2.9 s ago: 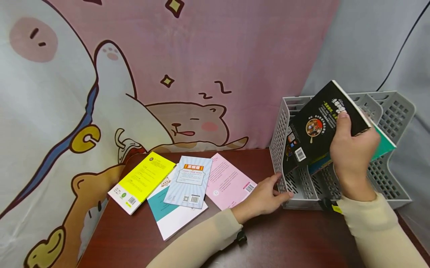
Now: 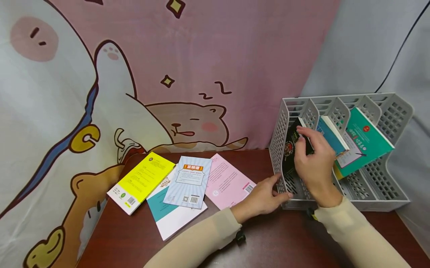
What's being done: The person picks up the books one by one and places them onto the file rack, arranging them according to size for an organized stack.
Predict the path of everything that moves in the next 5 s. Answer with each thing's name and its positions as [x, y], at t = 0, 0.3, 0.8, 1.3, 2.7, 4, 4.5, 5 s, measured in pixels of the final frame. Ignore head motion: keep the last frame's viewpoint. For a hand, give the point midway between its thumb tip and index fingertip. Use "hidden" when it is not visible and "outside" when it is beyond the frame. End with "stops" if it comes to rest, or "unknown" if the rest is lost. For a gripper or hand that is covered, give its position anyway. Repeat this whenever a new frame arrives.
black book: [292, 145] [301, 143] stops
pale blue striped book with orange title: [187, 182] [187, 182] [187, 182] [187, 182] [192, 182] [217, 159] [230, 167] [230, 168]
left hand: [289, 185] [288, 184] [266, 173] [228, 169] [180, 177] [215, 162] [229, 170] [230, 170]
right hand: [303, 132] [290, 142] [264, 160] [234, 183] [208, 190] [233, 168] [243, 174] [243, 174]

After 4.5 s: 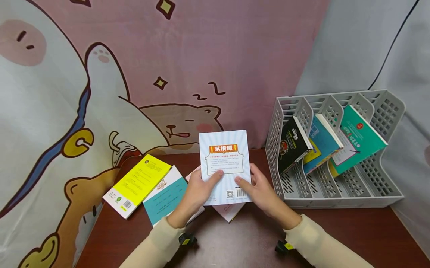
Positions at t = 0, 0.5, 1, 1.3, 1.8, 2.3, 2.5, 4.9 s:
pale blue striped book with orange title: [225, 167] [226, 169] [228, 172] [232, 176] [235, 178] [239, 176] [246, 171] hidden
left hand: [225, 170] [226, 171] [228, 174] [232, 178] [234, 180] [236, 178] [236, 178] [285, 181]
right hand: [238, 174] [239, 175] [243, 164] [248, 148] [244, 149] [249, 150] [257, 150] unknown

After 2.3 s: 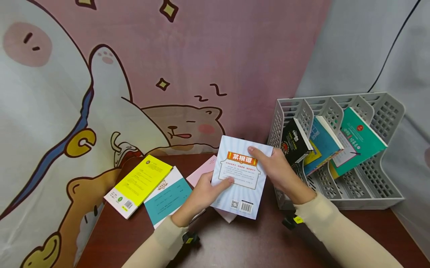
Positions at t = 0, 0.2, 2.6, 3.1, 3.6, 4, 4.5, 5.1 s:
pale blue striped book with orange title: [240, 176] [247, 172] hidden hidden [359, 133] [342, 129] [323, 133] [316, 134]
left hand: [236, 179] [237, 178] [285, 182] stops

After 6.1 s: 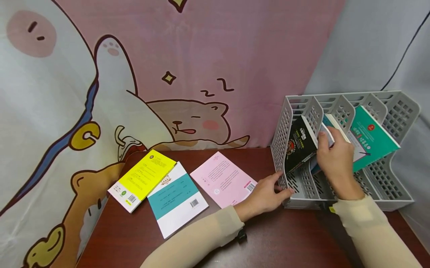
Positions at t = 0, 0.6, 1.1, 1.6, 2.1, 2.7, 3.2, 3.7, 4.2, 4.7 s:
pale blue striped book with orange title: [322, 136] [321, 138] [322, 142] [331, 144] stops
left hand: [292, 181] [292, 181] [292, 181] [290, 182] [268, 173] [235, 178] [215, 168] [213, 162] [214, 159] [215, 157]
right hand: [329, 128] [327, 131] [338, 128] [308, 153] [279, 165] [255, 187] [256, 196] stops

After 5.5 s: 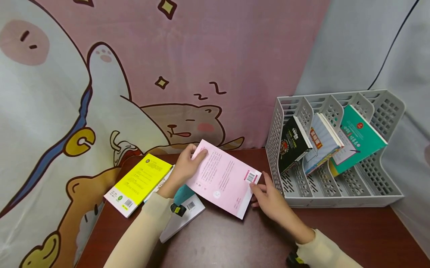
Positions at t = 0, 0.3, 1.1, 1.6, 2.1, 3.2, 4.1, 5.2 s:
pink book: [222, 179] [230, 175] [241, 176] [241, 177] [237, 192] [240, 158] [246, 153] [257, 167]
left hand: [205, 153] [205, 151] [216, 161] [216, 160] [221, 164] [226, 149] [232, 154] [242, 166]
right hand: [259, 178] [258, 167] [267, 160] [267, 159] [254, 178] [257, 161] [260, 160] [269, 139]

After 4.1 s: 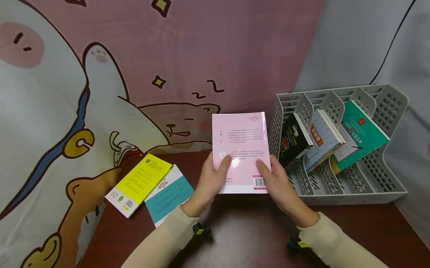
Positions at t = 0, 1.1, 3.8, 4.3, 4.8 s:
pink book: [241, 153] [253, 169] hidden hidden hidden
left hand: [231, 154] [241, 165] [286, 180] stops
right hand: [260, 159] [268, 137] unknown

